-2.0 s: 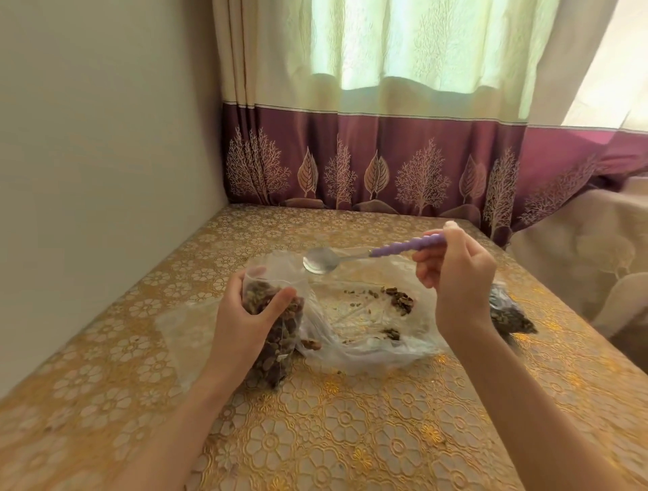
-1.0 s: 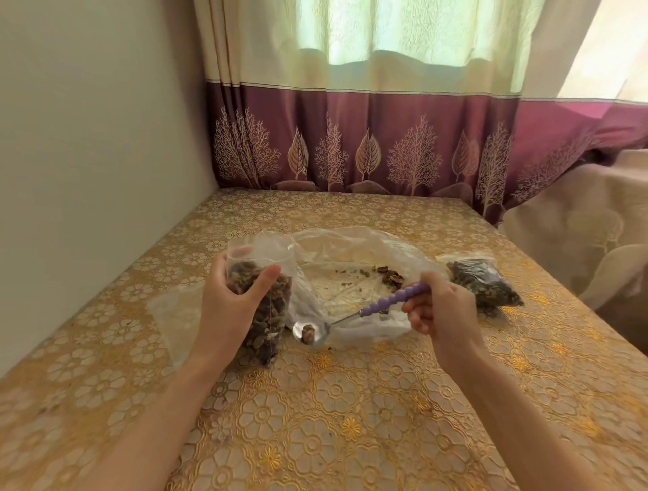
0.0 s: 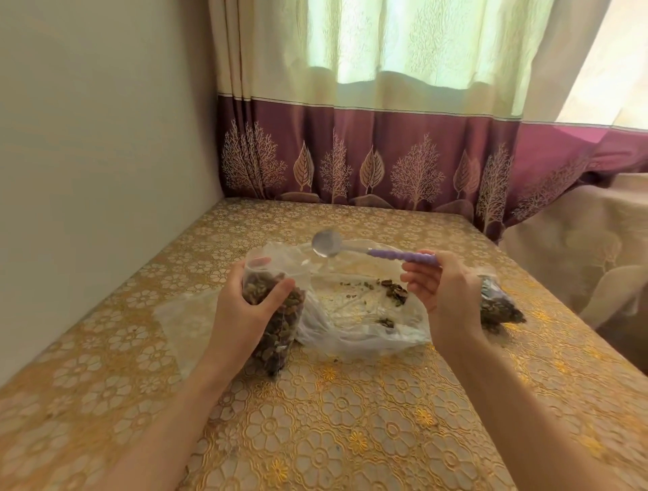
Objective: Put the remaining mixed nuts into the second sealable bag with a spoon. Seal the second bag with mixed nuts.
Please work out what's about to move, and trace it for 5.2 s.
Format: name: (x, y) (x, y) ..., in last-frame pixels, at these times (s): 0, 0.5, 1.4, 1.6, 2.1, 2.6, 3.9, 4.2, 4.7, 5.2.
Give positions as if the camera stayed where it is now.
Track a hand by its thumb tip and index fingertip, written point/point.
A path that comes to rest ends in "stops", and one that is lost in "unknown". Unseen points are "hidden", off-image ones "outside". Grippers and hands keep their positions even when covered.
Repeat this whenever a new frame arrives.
metal spoon with purple handle: (373, 252) (374, 310) (402, 331) (402, 331) (402, 331) (402, 331) hidden hidden hidden hidden
clear zip bag full of mixed nuts: (274, 314) (283, 318) (350, 321) (353, 317) (348, 317) (345, 322) (362, 341) (367, 344) (376, 346) (378, 349)
left hand: (294, 283)/(275, 259) (302, 281)/(299, 273) (271, 262)/(272, 257) (210, 286)/(223, 277) (240, 269)/(241, 271) (345, 267)/(345, 266) (370, 347)/(368, 298) (383, 351)/(374, 295) (383, 327)/(383, 307) (355, 297)/(381, 309)
right hand: (431, 255)/(410, 255) (418, 302)/(410, 312) (332, 340)/(345, 314) (333, 334)/(345, 307) (329, 338)/(343, 310) (333, 346)/(341, 319) (364, 329)/(370, 290) (366, 334)/(362, 298) (390, 312)/(376, 307) (405, 307)/(383, 304)

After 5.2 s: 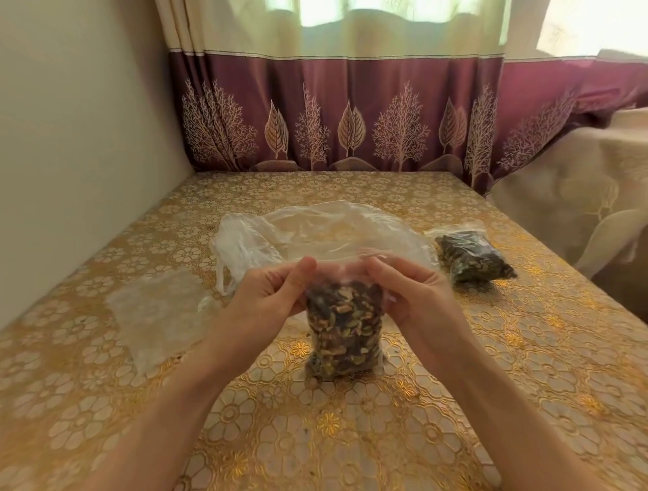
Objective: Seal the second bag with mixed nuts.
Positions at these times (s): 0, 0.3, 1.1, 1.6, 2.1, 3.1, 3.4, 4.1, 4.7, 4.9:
left hand: (314, 263)/(345, 273) (303, 266)/(328, 256) (306, 261)/(319, 260) (317, 262)/(321, 262) (325, 270)/(323, 265) (340, 277)/(339, 266) (342, 275)/(343, 267) (348, 275)/(347, 274) (302, 268)/(311, 261) (315, 274)/(326, 258)
right hand: (372, 269)/(349, 268) (382, 259)/(357, 265) (383, 255)/(365, 264) (376, 259)/(364, 265) (370, 265)/(359, 269) (362, 275)/(350, 274) (352, 271)/(356, 275) (343, 275)/(342, 269) (385, 259)/(363, 261) (387, 257)/(362, 257)

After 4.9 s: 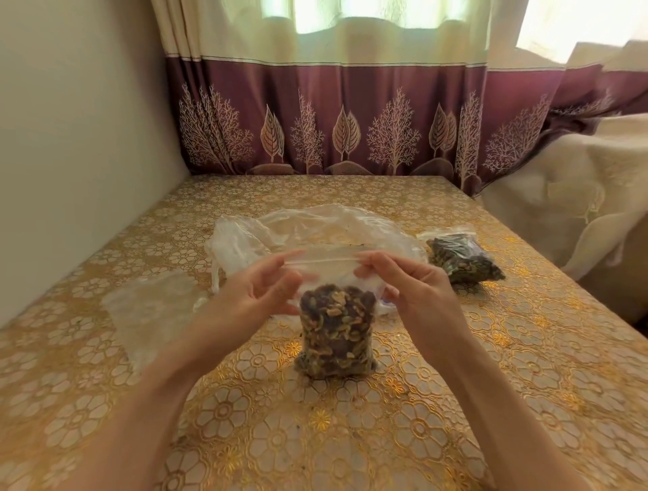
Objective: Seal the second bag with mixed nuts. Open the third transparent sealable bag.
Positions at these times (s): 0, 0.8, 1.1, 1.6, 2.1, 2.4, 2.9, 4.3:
clear zip bag full of mixed nuts: (336, 319) (352, 293) (448, 267) (470, 274) (482, 289) stops
clear, mostly empty zip bag: (152, 316) (152, 316) (152, 316) (142, 309) (182, 258) (234, 264) (296, 234) (263, 276)
left hand: (307, 274)/(318, 260) (328, 306)/(344, 282) (318, 298)/(327, 278) (224, 282)/(190, 262) (171, 236)/(184, 227) (207, 233)/(229, 231) (181, 220)/(203, 224) (297, 286)/(303, 285)
right hand: (376, 258)/(352, 259) (316, 334)/(363, 247) (417, 280)/(469, 233) (450, 284)/(498, 255) (356, 243)/(352, 231) (315, 257)/(317, 226) (356, 258)/(342, 255) (299, 298)/(297, 296)

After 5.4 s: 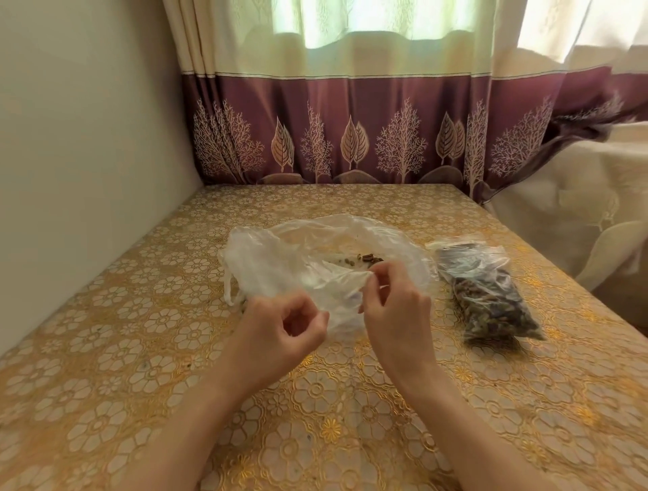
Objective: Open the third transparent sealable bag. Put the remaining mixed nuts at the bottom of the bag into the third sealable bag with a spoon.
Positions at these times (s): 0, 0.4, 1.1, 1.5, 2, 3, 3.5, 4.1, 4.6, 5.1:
metal spoon with purple handle: hidden hidden hidden hidden hidden (369, 275) (372, 273) (325, 291) (348, 275) (318, 218)
clear, mostly empty zip bag: (319, 294) (308, 264) (298, 270) (294, 270) (288, 290) (228, 289) (218, 287) (213, 284) (217, 285) (224, 294)
left hand: (330, 317)/(320, 338) (271, 260)/(248, 233) (238, 247)/(242, 246) (306, 280)/(269, 217) (338, 337)/(322, 253) (266, 289)/(231, 238) (253, 280)/(222, 235) (246, 270)/(211, 231) (255, 276)/(218, 231) (257, 284)/(230, 241)
right hand: (366, 271)/(361, 273) (365, 271)/(360, 273) (352, 280)/(357, 243) (341, 288)/(351, 251) (316, 307)/(315, 262) (395, 258)/(392, 267) (402, 242)/(386, 260) (357, 271)/(346, 283) (381, 266)/(366, 273) (364, 191)/(347, 204)

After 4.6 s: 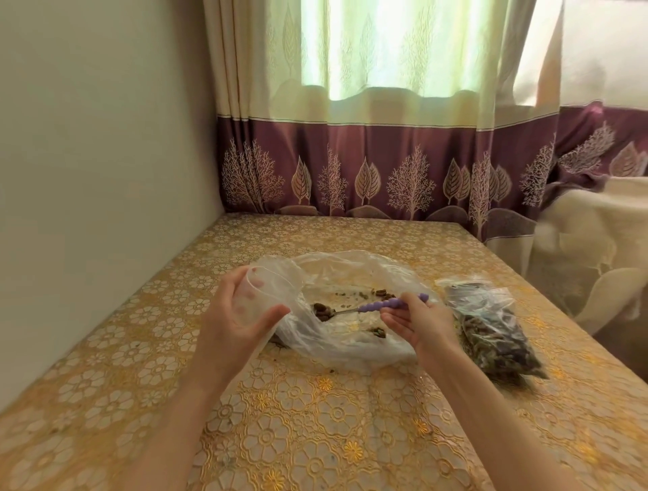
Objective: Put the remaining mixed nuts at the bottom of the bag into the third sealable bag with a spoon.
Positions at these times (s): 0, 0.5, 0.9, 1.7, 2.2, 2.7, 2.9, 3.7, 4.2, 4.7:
metal spoon with purple handle: (367, 308) (346, 257) (295, 263) (371, 295) (354, 306) (352, 309) (342, 313) (372, 290) (324, 262) (353, 255)
clear, mostly empty zip bag: (257, 312) (261, 320) (250, 331) (248, 327) (249, 325) (248, 324) (249, 324) (257, 326) (257, 326) (250, 328)
left hand: (293, 306)/(258, 263) (296, 313)/(264, 272) (281, 299)/(258, 277) (275, 297)/(246, 263) (275, 295)/(248, 262) (276, 297)/(248, 261) (277, 296)/(251, 263) (292, 310)/(263, 272) (291, 310)/(261, 272) (273, 296)/(246, 265)
right hand: (396, 301)/(384, 307) (386, 236)/(373, 246) (330, 229)/(319, 251) (397, 280)/(380, 291) (382, 292)/(360, 305) (378, 286)/(365, 301) (369, 290)/(355, 307) (407, 280)/(391, 287) (362, 233)/(347, 252) (388, 243)/(369, 254)

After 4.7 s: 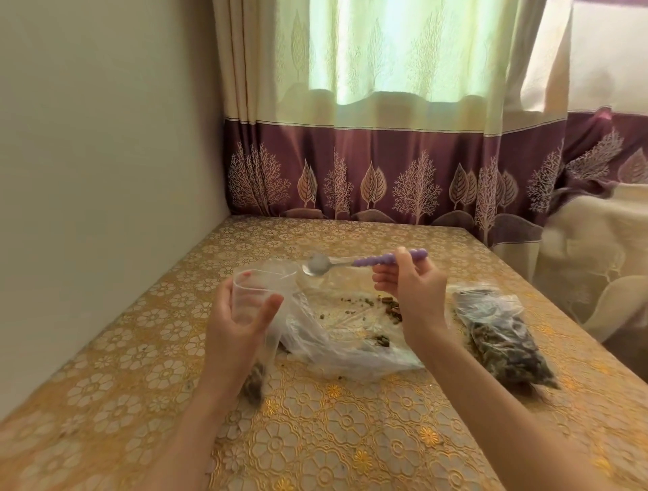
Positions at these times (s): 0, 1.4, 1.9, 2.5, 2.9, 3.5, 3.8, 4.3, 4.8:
metal spoon with purple handle: (362, 261) (332, 305) (355, 261) (316, 260) (338, 279) (308, 288) (310, 291) (348, 269) (309, 257)
clear, mostly empty zip bag: (259, 334) (260, 328) (260, 330) (256, 339) (248, 329) (248, 327) (250, 323) (258, 326) (254, 332)
left hand: (284, 302)/(255, 270) (281, 297)/(254, 268) (283, 296)/(255, 272) (285, 299)/(247, 273) (270, 286)/(236, 269) (267, 290)/(241, 272) (273, 284)/(245, 267) (278, 289)/(253, 268) (279, 292)/(250, 269)
right hand: (398, 249)/(379, 260) (359, 302)/(344, 304) (389, 254)/(374, 261) (357, 240)/(342, 253) (362, 259)/(351, 271) (330, 282)/(309, 289) (333, 294)/(318, 295) (377, 266)/(363, 269) (349, 244)/(333, 247)

